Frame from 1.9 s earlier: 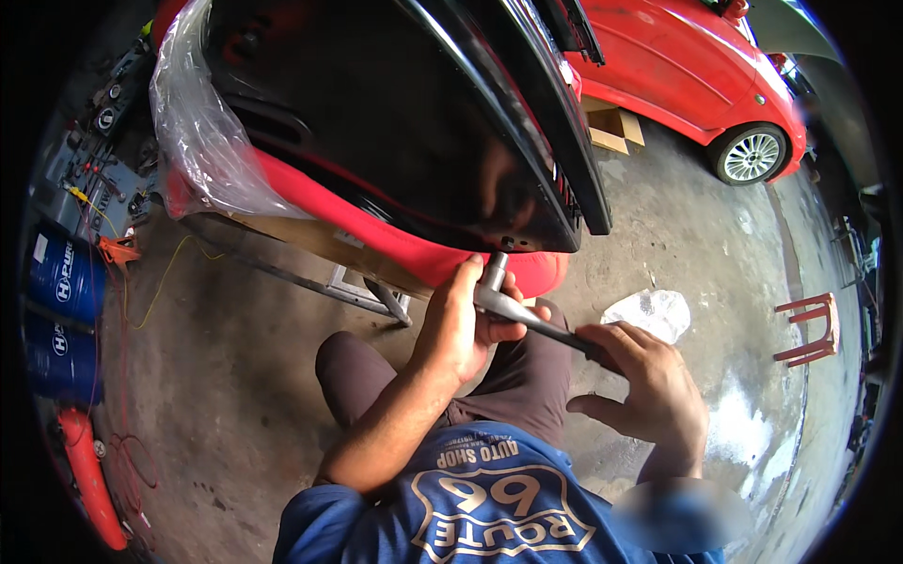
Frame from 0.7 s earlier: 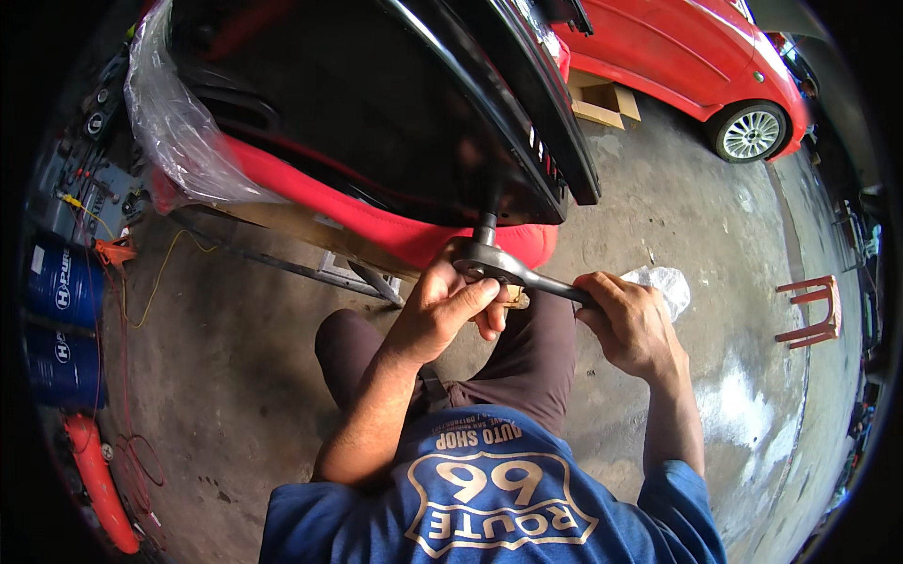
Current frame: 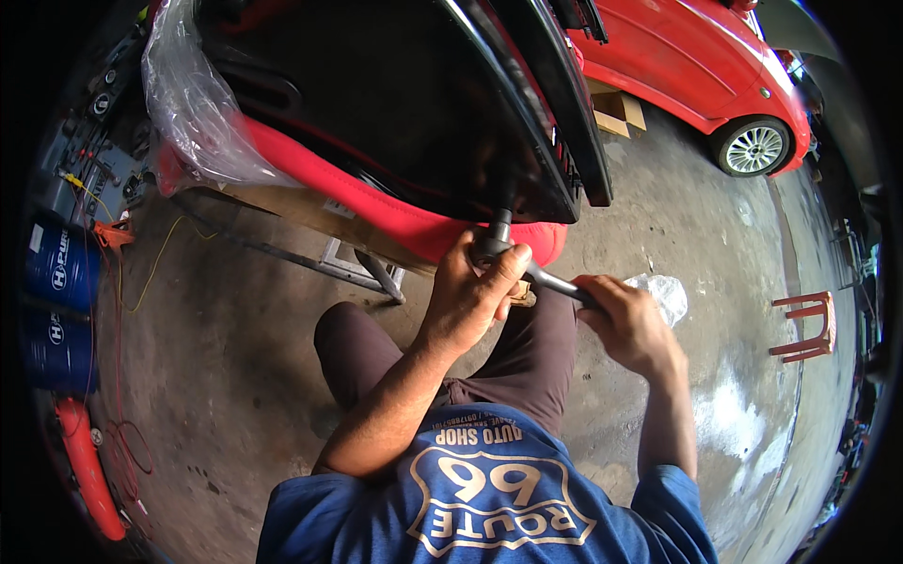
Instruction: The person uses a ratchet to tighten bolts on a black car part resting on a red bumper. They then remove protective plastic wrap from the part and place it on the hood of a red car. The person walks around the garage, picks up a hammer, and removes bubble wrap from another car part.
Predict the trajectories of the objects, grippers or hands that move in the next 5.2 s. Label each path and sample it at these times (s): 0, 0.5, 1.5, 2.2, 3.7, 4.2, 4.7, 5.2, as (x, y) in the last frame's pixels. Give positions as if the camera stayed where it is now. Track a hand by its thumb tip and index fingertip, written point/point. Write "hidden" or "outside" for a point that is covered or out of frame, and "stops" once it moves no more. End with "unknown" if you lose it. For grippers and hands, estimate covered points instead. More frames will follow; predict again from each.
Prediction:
ratchet wrench with red and black handle: (556, 283) (566, 277) (586, 268) (596, 259) (594, 259) (551, 289) (585, 266) (585, 273)
left hand: (526, 247)/(508, 259) (528, 282)/(502, 239) (509, 230)/(509, 248) (510, 231)/(513, 245) (516, 227)/(519, 261) (549, 263)/(499, 256) (534, 241)/(523, 255) (528, 250)/(520, 255)
right hand: (584, 313)/(581, 283) (607, 310)/(598, 276) (630, 297)/(627, 262) (646, 288)/(655, 232) (646, 284)/(669, 227) (565, 305)/(579, 301) (622, 300)/(647, 261) (619, 297)/(652, 267)

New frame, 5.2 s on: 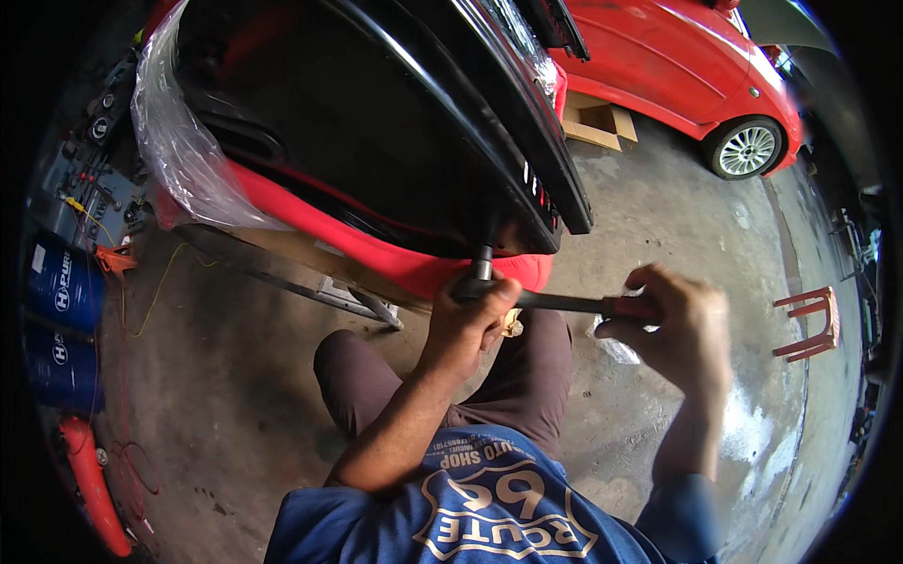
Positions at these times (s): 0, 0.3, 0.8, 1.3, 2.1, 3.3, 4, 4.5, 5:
ratchet wrench with red and black handle: (567, 303) (573, 295) (549, 309) (544, 303) (545, 307) (529, 309) (534, 301) (575, 286) (568, 287)
left hand: (508, 285)/(503, 288) (505, 275)/(507, 290) (517, 282)/(503, 301) (544, 289)/(495, 285) (533, 279)/(516, 295) (532, 288)/(508, 299) (540, 282)/(507, 292) (481, 249)/(516, 277) (484, 243)/(515, 256)
right hand: (603, 325)/(635, 293) (612, 318)/(635, 274) (586, 341)/(603, 318) (555, 324)/(575, 304) (569, 327)/(590, 312) (542, 313)/(555, 325) (549, 313)/(560, 307) (641, 296)/(649, 269) (619, 302)/(640, 284)

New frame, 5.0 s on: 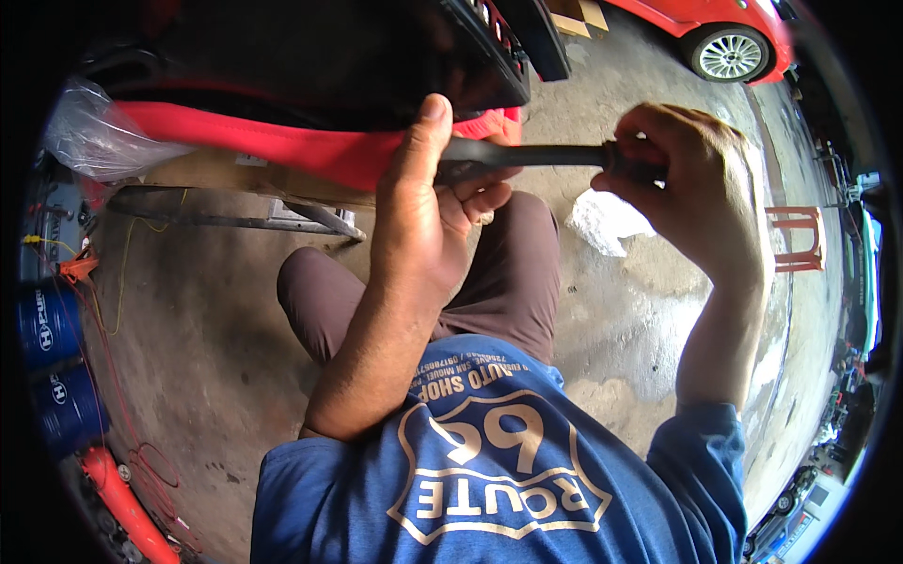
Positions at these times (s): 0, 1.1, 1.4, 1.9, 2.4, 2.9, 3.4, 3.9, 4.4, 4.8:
ratchet wrench with red and black handle: (550, 155) (510, 195) (507, 196) (515, 187) (475, 227) (271, 211) hidden hidden hidden hidden
left hand: (427, 104)/(473, 121) (468, 136)/(482, 159) (470, 134)/(481, 157) (472, 127)/(489, 153) (438, 262)/(258, 176) (282, 221)/(255, 201) unknown
right hand: (617, 177)/(643, 155) (566, 190)/(589, 202) (557, 188)/(579, 202) (556, 192)/(582, 201) (519, 251)/(538, 242) (301, 218)/(216, 77) unknown

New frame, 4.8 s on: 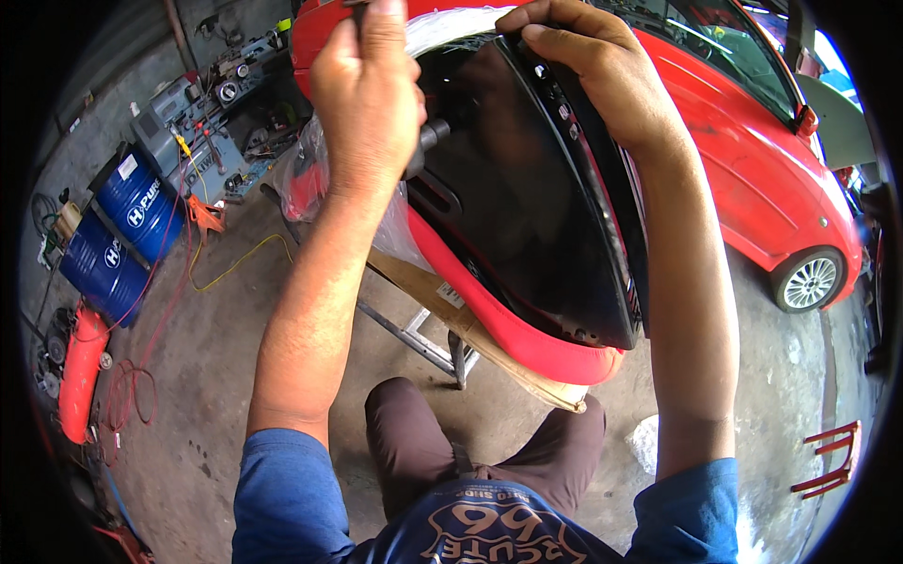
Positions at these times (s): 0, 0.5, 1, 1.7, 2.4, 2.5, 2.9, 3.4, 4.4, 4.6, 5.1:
ratchet wrench with red and black handle: (384, 70) (360, 64) (474, 20) (362, 52) (351, 78) (373, 60) (382, 56) (563, 151) (361, 61) (416, 50) (533, 87)
left hand: (384, 3)/(398, 55) (359, 7)/(381, 43) (513, 24)/(483, 65) (385, 7)/(391, 48) (358, 17)/(369, 49) (391, 13)/(395, 51) (415, 20)/(411, 51) (561, 142)/(517, 128) (379, 12)/(383, 46) (478, 33)/(446, 64) (535, 128)/(512, 108)
right hand: (529, 31)/(509, 27) (570, 6)/(520, 19) (584, 4)/(526, 20) (565, 9)/(525, 21) (544, 25)/(507, 25) (544, 23)/(507, 25) (538, 36)/(513, 22) (540, 28)/(523, 22) (525, 17)/(506, 25) (542, 19)/(518, 31) (773, 55)/outside

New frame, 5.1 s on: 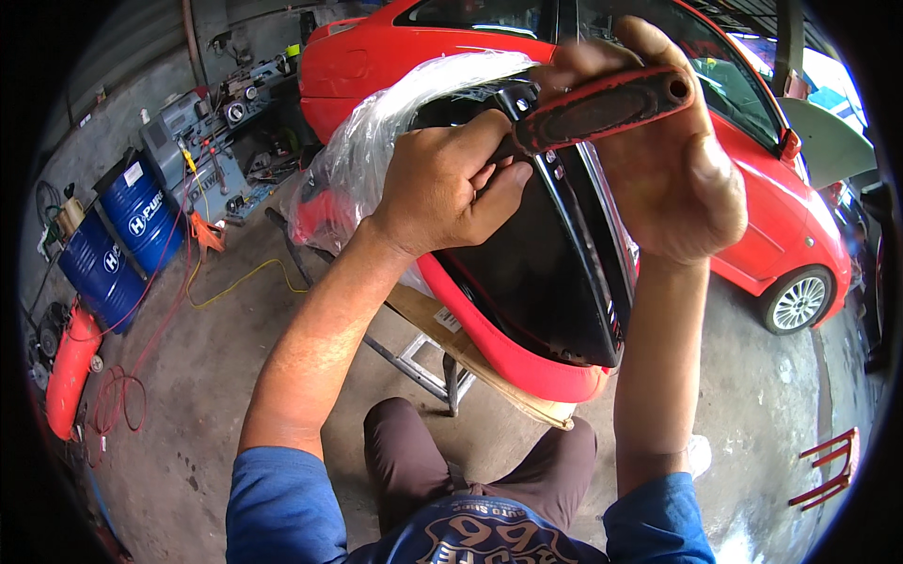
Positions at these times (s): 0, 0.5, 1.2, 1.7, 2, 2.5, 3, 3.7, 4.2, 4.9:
ratchet wrench with red and black handle: (522, 138) (508, 150) (417, 94) (525, 208) (514, 226) (487, 120) (528, 240) (548, 156) (585, 232) (547, 134)
left hand: (524, 169)/(506, 152) (468, 173)/(455, 107) (458, 138)/(428, 112) (464, 178)/(479, 102) (470, 188)/(486, 108) (467, 153)/(453, 118) (458, 190)/(465, 113) (447, 165)/(457, 120) (439, 181)/(462, 108) (445, 154)/(458, 108)
right hand: (701, 100)/(638, 25) (681, 70)/(646, 98) outside (750, 235)/(681, 252) (720, 260)/(664, 281) outside (706, 287)/(652, 297) outside/(555, 15) (669, 294)/(644, 280) outside

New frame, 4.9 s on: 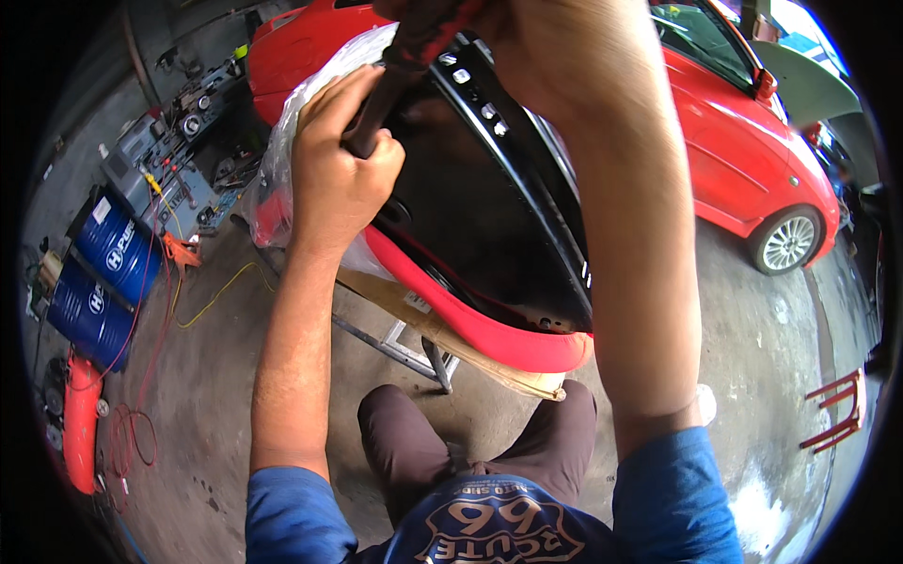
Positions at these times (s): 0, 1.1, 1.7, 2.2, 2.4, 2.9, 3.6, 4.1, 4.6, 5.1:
ratchet wrench with red and black handle: (395, 78) (462, 130) (391, 396) (410, 461) (419, 470) (439, 478) stops
left hand: (373, 130)/(380, 79) (420, 155)/(388, 79) (387, 424)/(377, 424) (396, 484)/(384, 478) (399, 493)/(390, 486) (384, 285)/(389, 274) (461, 9)/(468, 27) outside/(473, 23) outside outside

